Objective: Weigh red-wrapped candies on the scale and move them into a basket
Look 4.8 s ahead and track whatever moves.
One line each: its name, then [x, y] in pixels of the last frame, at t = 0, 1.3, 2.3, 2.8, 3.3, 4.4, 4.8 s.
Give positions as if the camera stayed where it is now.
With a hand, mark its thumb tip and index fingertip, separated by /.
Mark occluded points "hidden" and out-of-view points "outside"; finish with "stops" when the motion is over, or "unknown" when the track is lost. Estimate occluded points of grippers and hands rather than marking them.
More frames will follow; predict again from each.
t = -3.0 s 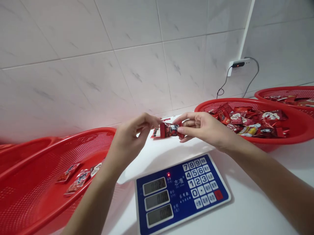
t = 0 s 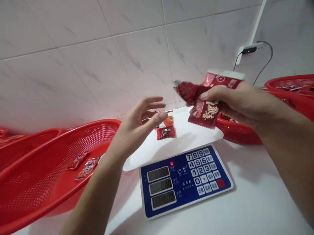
red candy packet with white circle: [187, 91] [170, 125] [170, 119] [174, 116] [176, 129] [188, 145] [183, 134]
dark red candy packet with gold lettering: [205, 112] [197, 139] [196, 132] [198, 127] [204, 135] [210, 140] [217, 133]
red candy packet with white circle: [222, 84] [197, 110] [201, 104] [204, 101] [203, 105] [202, 112] [212, 102]
left hand: [170, 110]/[165, 101] [171, 109]/[171, 126] [167, 107]/[163, 124] [164, 116]/[165, 126] [168, 117]/[167, 128] [183, 149]/[178, 144] [182, 124]/[166, 127]
right hand: [196, 95]/[200, 95] [177, 131]/[175, 126] [182, 123]/[179, 118] [182, 117]/[178, 108] [187, 128]/[184, 116] [185, 134]/[186, 129] [189, 125]/[180, 112]

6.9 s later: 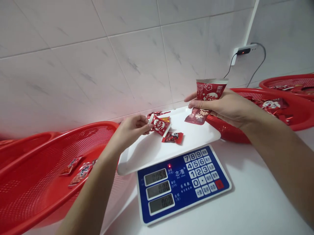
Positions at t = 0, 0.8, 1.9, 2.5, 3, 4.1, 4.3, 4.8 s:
red candy packet with white circle: [159, 125] [157, 137] stops
dark red candy packet with gold lettering: [198, 116] [176, 120] [159, 119] hidden hidden hidden hidden [165, 128]
red candy packet with white circle: [210, 91] [198, 100] [209, 96] [185, 110] [183, 110] [175, 116] stops
left hand: [155, 126]/[149, 127] [180, 126]/[174, 120] [160, 121]/[158, 119] [184, 125]/[180, 116] [186, 123]/[179, 123] [172, 127]/[170, 130] [167, 126]/[171, 125] [151, 109]/[159, 111]
right hand: [185, 103]/[186, 100] [169, 108]/[176, 109] [189, 97]/[195, 103] [166, 114]/[173, 113] [166, 117]/[171, 112] [169, 99]/[170, 121] [172, 100]/[169, 119] [171, 120]/[163, 113]

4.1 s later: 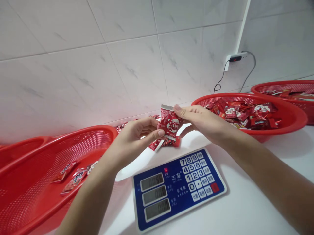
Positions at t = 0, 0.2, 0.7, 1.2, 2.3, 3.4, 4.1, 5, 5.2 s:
red candy packet with white circle: [170, 121] [169, 122] [170, 122] [164, 124] [163, 126] [157, 127] stops
silver-white candy packet: hidden hidden hidden hidden hidden hidden hidden [222, 101] [225, 90]
left hand: [167, 132]/[166, 134] [163, 131]/[167, 130] [147, 115]/[155, 116] [163, 125]/[158, 127] [163, 128]/[156, 129] [146, 122]/[148, 125] [146, 122]/[148, 122] [155, 134]/[151, 126] [161, 133]/[158, 123]
right hand: [165, 105]/[166, 126] [168, 106]/[165, 124] [167, 125]/[159, 118] [175, 133]/[160, 120] [174, 132]/[159, 124] [222, 126]/[218, 127] [223, 121]/[216, 123] [217, 99]/[209, 95] [226, 87]/[216, 79]

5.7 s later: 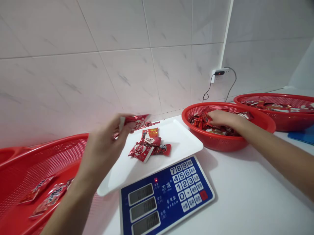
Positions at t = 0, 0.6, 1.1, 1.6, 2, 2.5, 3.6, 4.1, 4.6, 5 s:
red candy packet with white circle: [135, 122] [200, 121] hidden hidden hidden hidden hidden hidden hidden hidden
small orange-red candy: hidden hidden hidden [159, 120] [157, 133] [160, 134] [160, 136] [160, 139] [160, 139] [161, 135]
left hand: [134, 122]/[136, 121] [193, 116]/[189, 103] [142, 119]/[146, 116] [159, 126]/[158, 123] [155, 133]/[157, 141] [156, 135]/[156, 140] [159, 142]/[155, 135] [158, 139]/[154, 145] [158, 138]/[154, 146] [158, 136]/[155, 144]
right hand: [211, 125]/[210, 127] [205, 132]/[209, 131] [215, 114]/[215, 120] [158, 118]/[154, 113] [156, 133]/[158, 130] [155, 136]/[156, 133] [154, 140]/[155, 131] [159, 140]/[159, 133] [159, 138]/[163, 128] [152, 144]/[157, 139]

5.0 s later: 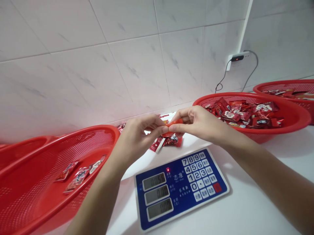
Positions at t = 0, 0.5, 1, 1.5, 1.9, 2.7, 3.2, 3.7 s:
small orange-red candy: [173, 125] [170, 126] [169, 124] [161, 128] [166, 127] stops
left hand: [170, 126]/[167, 134] [168, 126]/[165, 130] [167, 123]/[163, 127] [153, 126]/[154, 129] [149, 117]/[150, 118] [151, 117]/[152, 119] [154, 119]/[156, 120] [156, 117]/[156, 120]
right hand: [164, 135]/[169, 129] [168, 124]/[163, 125] [170, 123]/[167, 124] [184, 108]/[180, 107] [185, 103]/[182, 103] stops

